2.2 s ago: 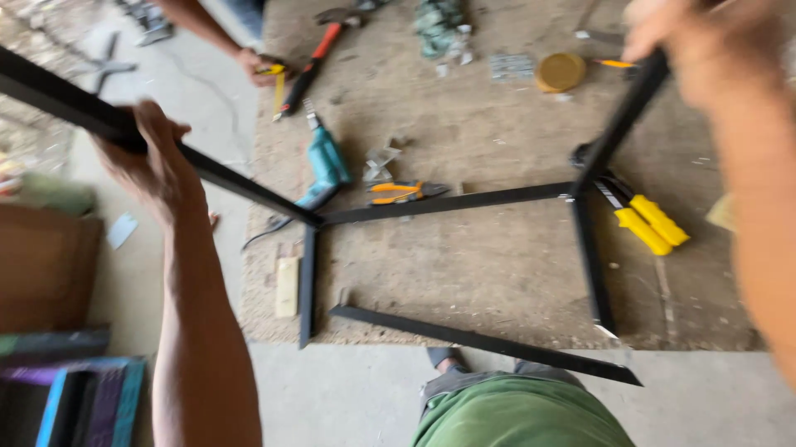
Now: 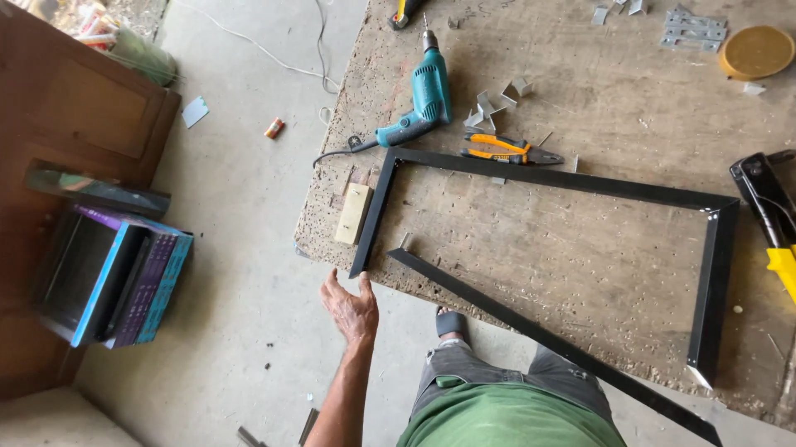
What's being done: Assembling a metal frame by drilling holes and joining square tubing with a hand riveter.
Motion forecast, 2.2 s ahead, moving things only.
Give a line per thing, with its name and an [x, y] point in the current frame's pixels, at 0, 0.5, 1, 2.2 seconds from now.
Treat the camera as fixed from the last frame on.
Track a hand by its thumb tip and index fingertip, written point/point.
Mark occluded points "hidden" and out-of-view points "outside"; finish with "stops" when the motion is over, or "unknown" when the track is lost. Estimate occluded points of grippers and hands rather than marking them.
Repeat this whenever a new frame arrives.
black metal tube with mitered ends and corner brackets: [553, 344] [541, 340] [501, 361] [492, 334]
left hand: [362, 277]/[333, 272] [360, 280]/[352, 265] [324, 277]/[342, 267] [340, 296]/[340, 267]

